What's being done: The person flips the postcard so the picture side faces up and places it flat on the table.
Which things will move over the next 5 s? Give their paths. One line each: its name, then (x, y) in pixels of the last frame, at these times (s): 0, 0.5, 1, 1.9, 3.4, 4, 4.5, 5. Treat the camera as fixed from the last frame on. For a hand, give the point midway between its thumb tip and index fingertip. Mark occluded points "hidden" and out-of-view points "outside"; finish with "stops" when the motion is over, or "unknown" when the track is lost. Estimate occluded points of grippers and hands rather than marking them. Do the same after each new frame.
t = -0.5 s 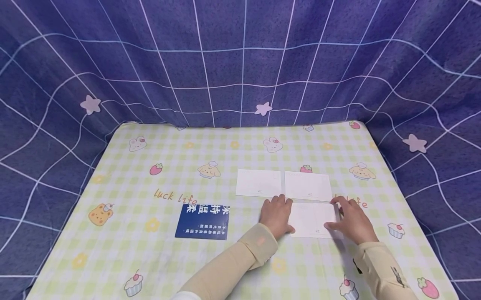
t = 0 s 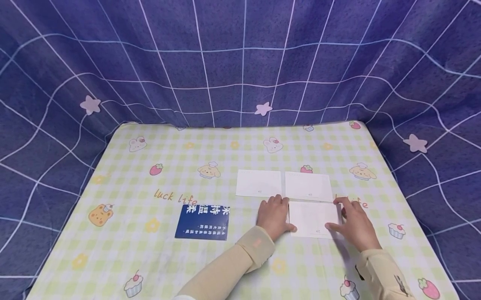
green postcard with white back: (313, 219) (315, 219) (316, 219) (318, 219) (313, 214) (305, 211) (298, 211) (290, 211)
left hand: (287, 216) (286, 218) (286, 219) (287, 220) (281, 210) (273, 207) (266, 207) (259, 207)
right hand: (325, 214) (327, 213) (327, 213) (333, 225) (328, 217) (320, 215) (314, 215) (306, 214)

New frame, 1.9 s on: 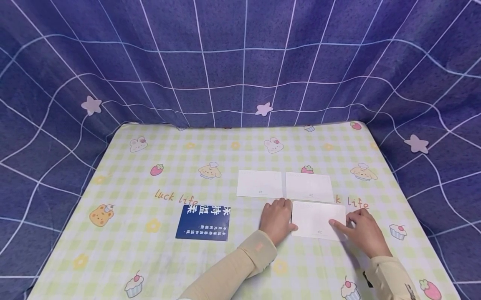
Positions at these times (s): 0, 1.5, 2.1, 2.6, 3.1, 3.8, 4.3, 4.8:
green postcard with white back: (319, 220) (314, 214) (306, 212) (299, 211) (291, 211) (285, 211) (282, 210) (280, 211)
left hand: (288, 221) (282, 211) (273, 208) (267, 207) (260, 208) (254, 208) (251, 208) (249, 211)
right hand: (334, 226) (329, 217) (321, 216) (315, 215) (307, 215) (301, 215) (298, 215) (296, 214)

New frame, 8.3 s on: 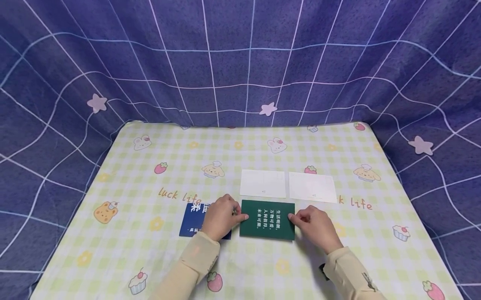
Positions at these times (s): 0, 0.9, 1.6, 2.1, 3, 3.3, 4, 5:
left hand: (239, 218) (236, 220) (235, 219) (233, 219) (239, 191) (242, 184) (244, 179) (244, 179)
right hand: (287, 221) (283, 224) (283, 225) (283, 224) (285, 204) (283, 194) (280, 185) (274, 181)

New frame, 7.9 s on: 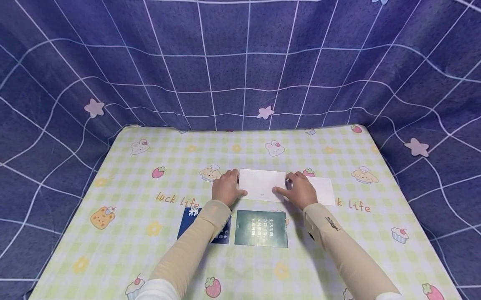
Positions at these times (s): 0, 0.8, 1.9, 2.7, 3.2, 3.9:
right hand: (275, 186) (276, 189) (284, 189) (283, 194) (286, 191) (288, 192)

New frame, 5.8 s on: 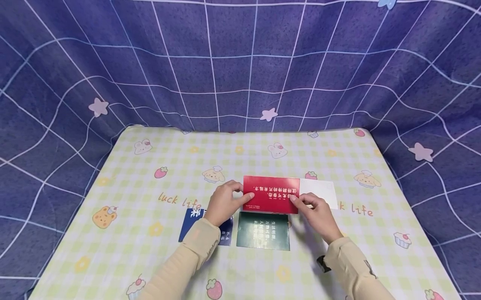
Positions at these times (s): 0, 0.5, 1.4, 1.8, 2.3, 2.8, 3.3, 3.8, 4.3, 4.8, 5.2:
red postcard with white back: (271, 195) (269, 193) (250, 186) (238, 182) (229, 180) (221, 182) (217, 185) (216, 188) stops
left hand: (244, 196) (242, 193) (224, 186) (213, 182) (204, 180) (197, 182) (192, 186) (191, 189) (189, 192) stops
right hand: (288, 203) (285, 200) (267, 192) (253, 188) (243, 186) (236, 188) (232, 191) (230, 194) stops

